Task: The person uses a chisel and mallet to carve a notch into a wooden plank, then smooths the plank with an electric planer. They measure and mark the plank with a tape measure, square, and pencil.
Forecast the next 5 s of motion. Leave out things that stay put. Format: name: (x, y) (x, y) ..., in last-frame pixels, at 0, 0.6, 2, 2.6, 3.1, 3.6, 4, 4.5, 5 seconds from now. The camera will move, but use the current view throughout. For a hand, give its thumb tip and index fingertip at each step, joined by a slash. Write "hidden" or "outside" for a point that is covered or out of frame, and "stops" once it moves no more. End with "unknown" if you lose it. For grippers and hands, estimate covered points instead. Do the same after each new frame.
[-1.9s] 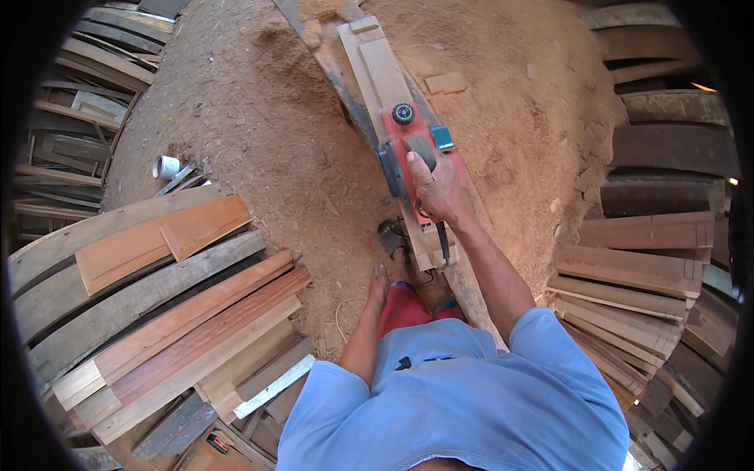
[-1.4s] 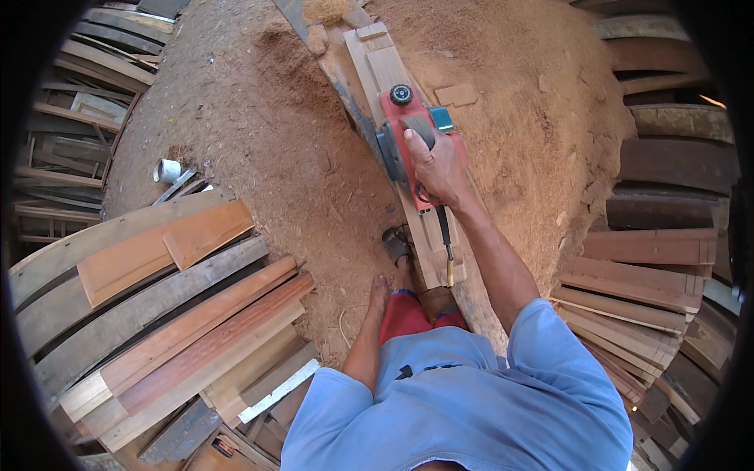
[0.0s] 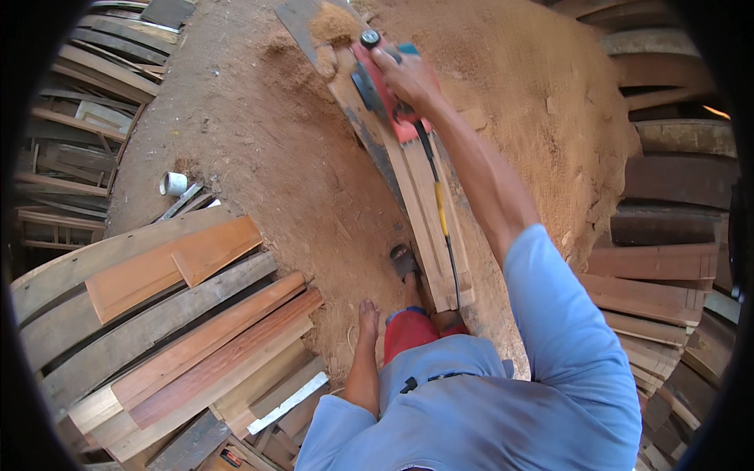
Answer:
red electric planer: (386, 85) (538, 284) (481, 307) (462, 258) (438, 206) (410, 159) (382, 120) (362, 77) (344, 45)
pale notched wooden plank: (415, 177) (428, 180) (399, 142) stops
left hand: (369, 298)/(367, 297) (457, 232)/(410, 205) (384, 233)/(366, 221) (410, 295)/(400, 288) (402, 285)/(392, 279) (386, 196)/(385, 193) (388, 178)/(383, 175) (389, 179)/(384, 178) (392, 181)/(385, 181)
right hand: (383, 61)/(382, 61) (553, 276)/(542, 281) (487, 339)/(485, 324) (465, 281)/(468, 268) (438, 220)/(444, 222) (408, 155)/(415, 169) (381, 111)/(395, 129) (352, 58)/(369, 80) (330, 20)/(348, 46)

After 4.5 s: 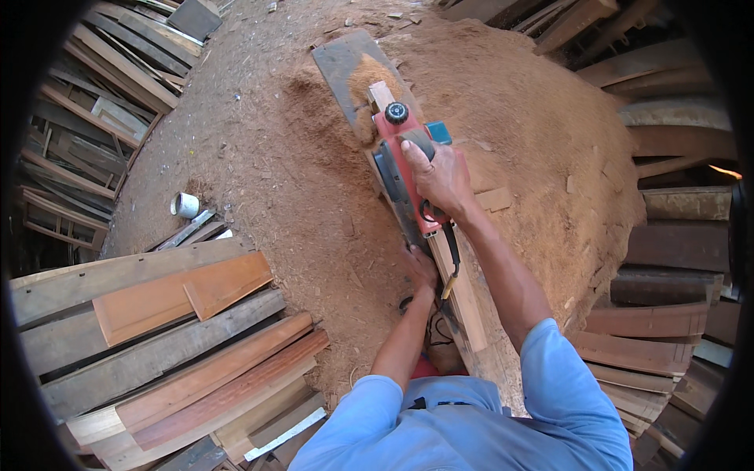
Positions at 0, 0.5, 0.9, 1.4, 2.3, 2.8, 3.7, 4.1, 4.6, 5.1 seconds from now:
red electric planer: (410, 162) (395, 123) (385, 93) (523, 288) (520, 429) (476, 461) (430, 459) (429, 453) (428, 447) (425, 424)
pale notched wooden plank: (445, 253) (445, 253) (445, 253) (445, 253) (468, 277) (494, 301) (503, 359) stops
left hand: (413, 245)/(407, 241) (415, 247)/(407, 244) (415, 245)/(406, 241) (409, 233)/(400, 230) (483, 352)/(506, 334) (482, 341)/(527, 337) (504, 389)/(521, 384) (514, 390)/(528, 377) (514, 392)/(532, 372) (510, 409)/(530, 386)
right hand: (405, 144)/(415, 162) (383, 92)/(396, 121) (374, 55)/(386, 84) (544, 293)/(535, 305) (538, 442)/(525, 445) outside outside outside/(436, 466) (445, 464)/(437, 458) (427, 432)/(423, 431)

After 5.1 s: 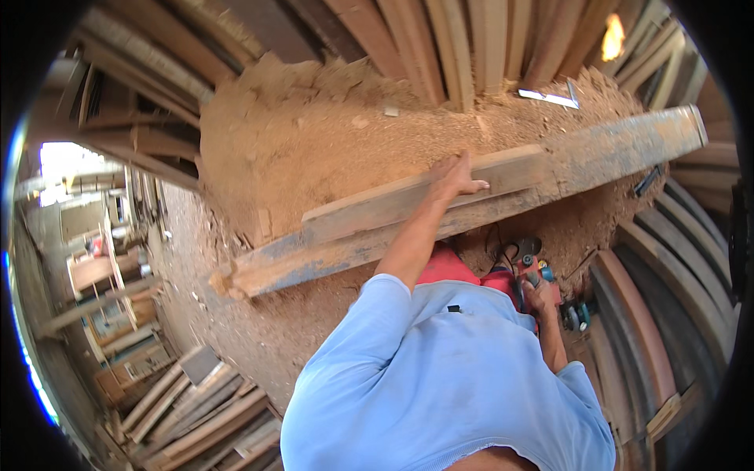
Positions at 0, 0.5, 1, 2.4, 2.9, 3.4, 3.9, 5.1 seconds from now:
red electric planer: (531, 273) (523, 270) (533, 286) (578, 237) stops
pale notched wooden plank: (424, 195) (423, 194) (438, 188) (490, 152) (491, 146) (491, 146) (491, 142) (543, 178)
left hand: (483, 188)/(460, 158) (490, 187)/(469, 158) (478, 186)/(460, 158) (502, 174)/(501, 137) (506, 171)/(495, 133) (504, 168)/(496, 129) (497, 164)/(499, 131) (539, 113)/(536, 99)
right hand: (524, 282)/(530, 283) (508, 277)/(520, 272) (533, 284)/(533, 287) (571, 247)/(573, 248) (528, 292)/(525, 295) (524, 284)/(523, 285) (507, 293)/(503, 294) (620, 137)/(632, 136)

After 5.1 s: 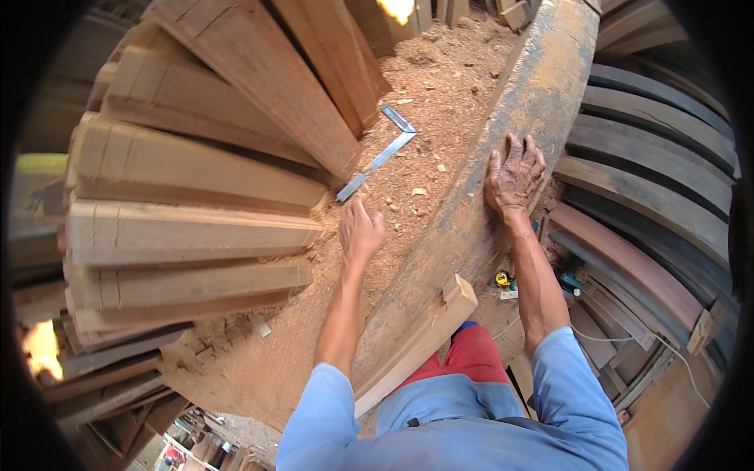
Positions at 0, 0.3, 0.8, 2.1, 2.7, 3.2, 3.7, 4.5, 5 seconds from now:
metal try square: (389, 151) (394, 152) (371, 174) (472, 335) (471, 331) (474, 343) (451, 354) (433, 352) (428, 350)
left hand: (376, 216)/(361, 200) (369, 198)/(359, 183) (377, 271)/(384, 256) (475, 355)/(468, 344) (456, 367)/(455, 359) (457, 375)/(460, 369) (419, 385)/(419, 377) (418, 388)/(413, 386) (415, 386)/(411, 386)
right hand: (494, 155)/(512, 135) (492, 161)/(511, 140) (491, 157)/(512, 132) (459, 350)/(452, 352) (484, 350)/(481, 346) (469, 362)/(465, 364) (494, 354)/(490, 355) (496, 291)/(500, 285) (495, 280)/(498, 283)

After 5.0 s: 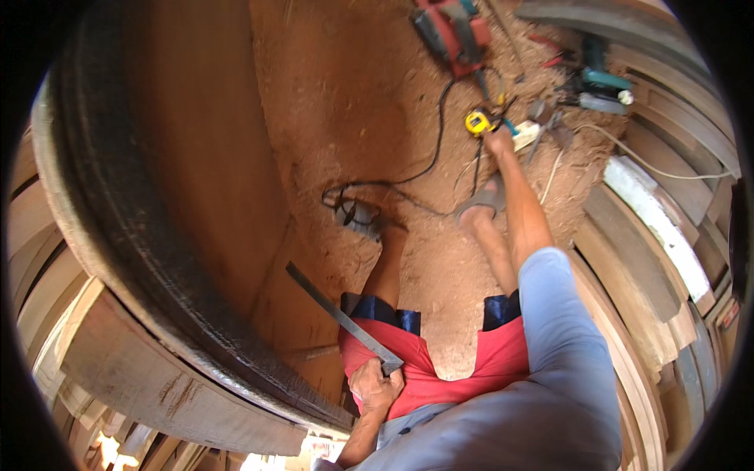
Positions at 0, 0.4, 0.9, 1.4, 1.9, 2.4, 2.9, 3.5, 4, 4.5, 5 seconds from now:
metal try square: (353, 329) (367, 314) outside (168, 466) (121, 409) (212, 451) (277, 423) (323, 427) stops
dark pencil: (500, 121) (518, 152) (573, 304) outside hidden hidden hidden hidden hidden hidden hidden
left hand: (392, 367)/(383, 370) (402, 357)/(391, 360) outside/(424, 470) outside (273, 421)/(286, 391) (257, 470)/(254, 454) (234, 466)/(240, 469) (236, 413)/(257, 433) (238, 414)/(260, 434) unknown
right hand: (482, 129)/(493, 131) (493, 157)/(496, 158) (573, 296)/(556, 290) outside (136, 424)/(127, 406) (225, 462)/(220, 447) (233, 425)/(228, 415) (269, 421)/(261, 414) (266, 421)/(264, 415) (266, 422)/(261, 411) (267, 428)/(264, 416)

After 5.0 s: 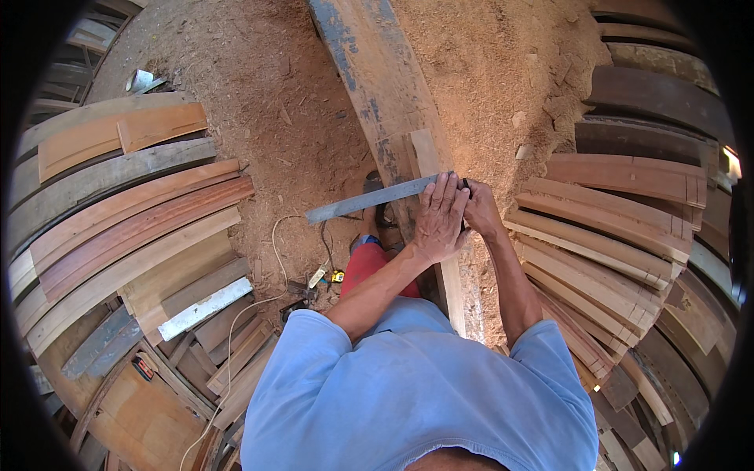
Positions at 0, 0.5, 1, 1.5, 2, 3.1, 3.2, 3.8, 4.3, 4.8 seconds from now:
pale notched wooden plank: (443, 235) (443, 235) (443, 235) (443, 235) (443, 235) (439, 236) (436, 236) (425, 242) (424, 251) (442, 259)
metal try square: (383, 195) (386, 197) (386, 197) (385, 199) (388, 196) (518, 267) (511, 305) (470, 351) stops
dark pencil: hidden (503, 179) (459, 168) (461, 165) (447, 168) (487, 319) (468, 346) (440, 350) (419, 352) hidden
left hand: (468, 231)/(463, 190) (468, 231)/(464, 206) (469, 229)/(465, 209) (468, 229)/(464, 210) (468, 228)/(462, 210) (440, 270)/(466, 250) (437, 260)/(463, 245) (424, 247)/(446, 234) (418, 250)/(441, 251) (434, 258)/(456, 253)
right hand: (451, 189)/(452, 194) (499, 163)/(493, 160) (461, 161)/(457, 163) (460, 161)/(456, 163) (452, 163)/(448, 166) (508, 307)/(500, 307) (492, 338)/(486, 337) (440, 359)/(434, 355) (424, 357)/(424, 352) (379, 320)/(370, 308)

